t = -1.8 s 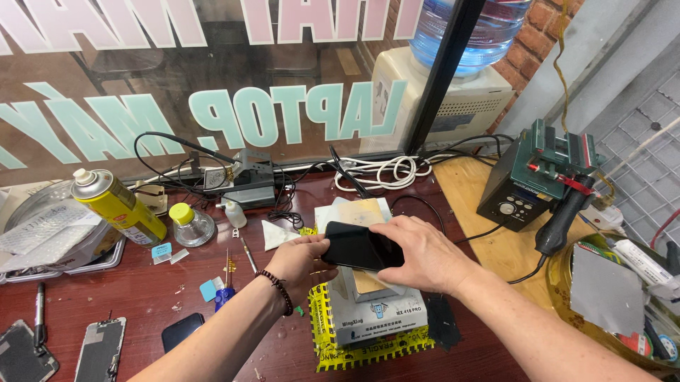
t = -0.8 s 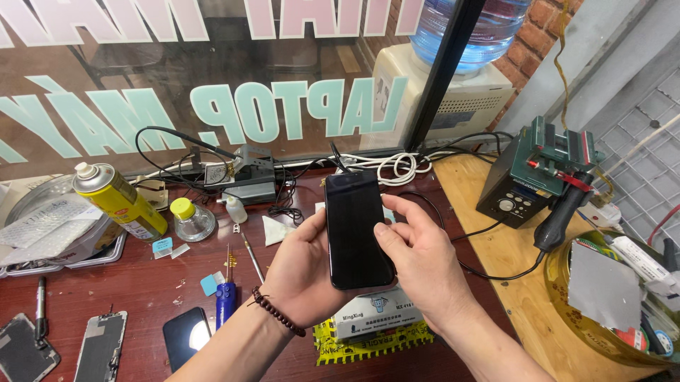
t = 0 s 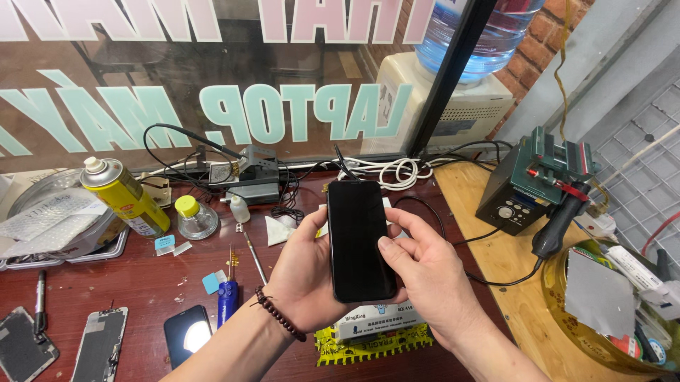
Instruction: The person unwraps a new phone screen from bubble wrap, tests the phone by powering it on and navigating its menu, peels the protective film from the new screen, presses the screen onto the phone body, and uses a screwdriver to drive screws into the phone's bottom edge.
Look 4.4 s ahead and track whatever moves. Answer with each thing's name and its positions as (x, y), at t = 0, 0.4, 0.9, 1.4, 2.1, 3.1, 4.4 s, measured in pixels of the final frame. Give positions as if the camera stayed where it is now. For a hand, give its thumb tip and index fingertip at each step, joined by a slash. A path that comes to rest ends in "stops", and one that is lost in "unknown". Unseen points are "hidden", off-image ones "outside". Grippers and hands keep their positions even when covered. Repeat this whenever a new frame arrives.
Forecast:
black smartphone: (359, 241) (352, 237) (352, 243) (350, 246) (350, 251) (351, 250) (338, 258)
left hand: (328, 205)/(382, 215) (323, 199)/(380, 214) (325, 204)/(381, 225) (321, 208)/(376, 224) (325, 211)/(378, 237) (323, 212)/(374, 232) (309, 225)/(361, 241)
right hand: (382, 240)/(383, 212) (375, 234)/(371, 207) (374, 241)/(372, 220) (371, 249)/(370, 218) (368, 251)/(368, 228) (371, 257)/(367, 225) (358, 268)/(354, 235)

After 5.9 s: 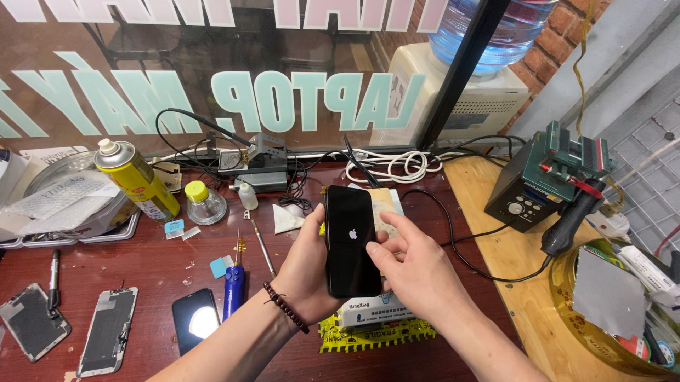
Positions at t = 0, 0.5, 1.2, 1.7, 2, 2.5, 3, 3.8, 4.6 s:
black smartphone: (352, 242) (364, 232) (428, 223) (475, 224) (476, 224) (417, 223) (369, 223) (374, 225) (372, 230)
translucent plastic sheet: (385, 210) (385, 210) (373, 230) (380, 142) (389, 172) (375, 236) (373, 246) stops
left hand: (321, 204)/(374, 222) (343, 199)/(384, 215) (347, 222)/(343, 226) (360, 129)/(356, 124) (377, 138)/(382, 137) (353, 203)/(345, 201) (330, 267)/(327, 258) (334, 273)/(330, 262) (334, 282)/(329, 272)
right hand: (371, 251)/(382, 220) (347, 259)/(370, 211) (425, 232)/(445, 210) (473, 234)/(491, 214) (473, 235)/(493, 215) (409, 248)/(439, 209) (371, 251)/(383, 202) (373, 257)/(390, 207) (413, 252)/(419, 240)

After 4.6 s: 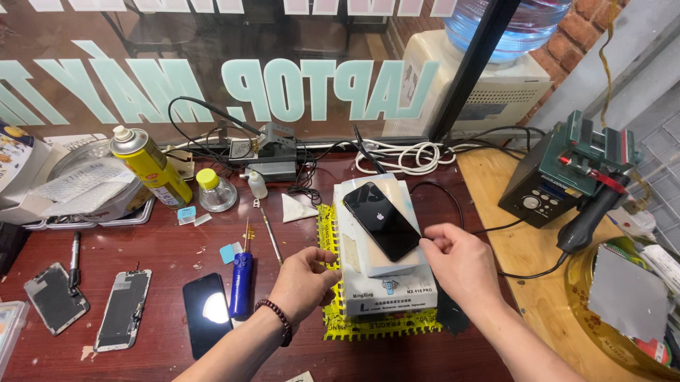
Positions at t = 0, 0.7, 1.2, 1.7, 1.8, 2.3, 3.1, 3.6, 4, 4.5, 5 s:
black smartphone: (380, 221) (375, 216) (379, 209) (377, 206) (377, 207) (377, 205) (379, 206) (379, 206) (373, 204) (378, 207) (378, 206)
small white cleaning wipe: (296, 209) (296, 209) (296, 209) (296, 209) (296, 209) (296, 209) (304, 214) (320, 208) (392, 196) (347, 201) (348, 209)
left hand: (340, 272)/(336, 262) (333, 191)/(330, 192) (337, 188)/(336, 195) (344, 216)/(326, 188) (341, 219)/(326, 186) (357, 232)/(353, 175) (295, 211)/(291, 202) (310, 218)/(303, 215) (343, 213)/(330, 185) (355, 227)/(349, 186) (353, 229)/(347, 186)
right hand: (422, 244)/(429, 233) (378, 260)/(397, 202) (390, 247)/(409, 188) (406, 230)/(396, 173) (411, 229)/(407, 174) (389, 232)/(396, 182) (421, 210)/(425, 189) (384, 213)/(384, 196) (397, 208)/(395, 201) (350, 210)/(348, 205) (357, 215)/(351, 211)

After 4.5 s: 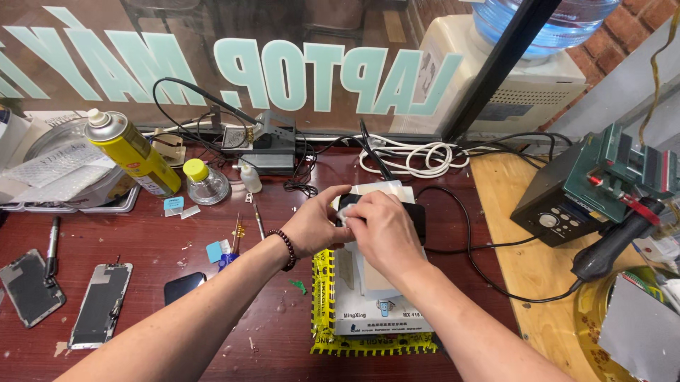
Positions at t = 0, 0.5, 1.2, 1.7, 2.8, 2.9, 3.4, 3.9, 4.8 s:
small white cleaning wipe: (347, 214) (349, 223) (288, 218) (116, 127) (67, 106) (63, 97) (349, 202) hidden hidden
left hand: (356, 237)/(352, 190) (353, 240)/(349, 190) (285, 193)/(289, 193) (153, 157)/(145, 148) (125, 130)/(98, 105) (112, 132)/(92, 110) (289, 207)/(295, 191) (339, 222)/(334, 196) (353, 242)/(349, 191)
right hand: (351, 221)/(349, 215) (359, 226)/(352, 221) (295, 208)/(290, 199) (150, 127)/(149, 113) (109, 109)/(100, 103) (112, 97)/(104, 91) (371, 201)/(375, 191) (347, 215)/(347, 210) (349, 211)/(349, 206)

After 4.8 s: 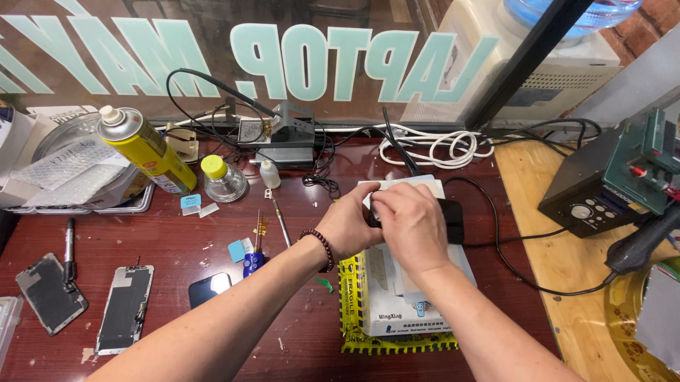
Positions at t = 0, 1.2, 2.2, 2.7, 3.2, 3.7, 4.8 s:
black smartphone: (420, 218) (403, 214) (414, 218) (411, 218) (412, 218) (420, 217) (410, 217)
small white cleaning wipe: hidden (402, 211) (457, 221) (444, 207) (453, 213) hidden (423, 226)
right hand: (384, 206)/(383, 200) (399, 206)/(398, 202) (456, 213)/(455, 210) (440, 202)/(440, 201) (454, 207)/(454, 206) (377, 214)/(375, 210) (424, 222)/(423, 219)

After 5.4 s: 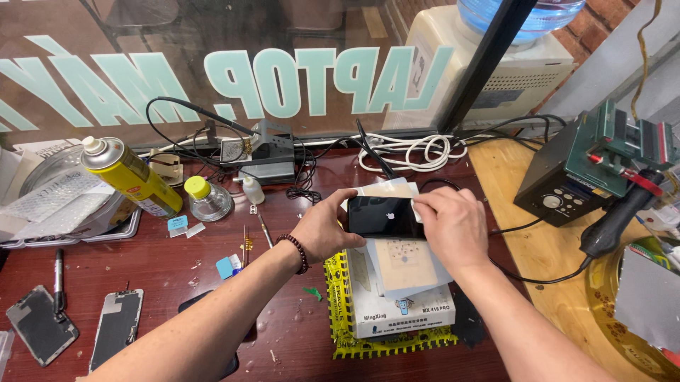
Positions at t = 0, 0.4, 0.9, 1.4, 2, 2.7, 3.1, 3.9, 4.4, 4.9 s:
black smartphone: (388, 216) (389, 218) (394, 218) (394, 218) (383, 209) (373, 196) (388, 205) (384, 208) (386, 206) (370, 200)
small white cleaning wipe: (418, 210) (414, 217) (427, 258) (320, 299) (299, 313) stops
left hand: (360, 245)/(354, 192) (360, 247)/(352, 192) (337, 247)/(335, 241) (323, 280)/(319, 287) (323, 265)/(317, 251) (327, 176)/(388, 180) (348, 172)/(405, 190) (348, 174)/(399, 192) (347, 173)/(399, 191) (333, 169)/(385, 186)
right hand: (412, 203)/(412, 201) (418, 214)/(417, 212) (438, 255)/(444, 236) (385, 262)/(388, 234) (398, 235)/(386, 173) (420, 230)/(428, 167) (441, 189)/(445, 150) (429, 198)/(416, 179) (426, 189)/(415, 163) (401, 246)/(397, 242)

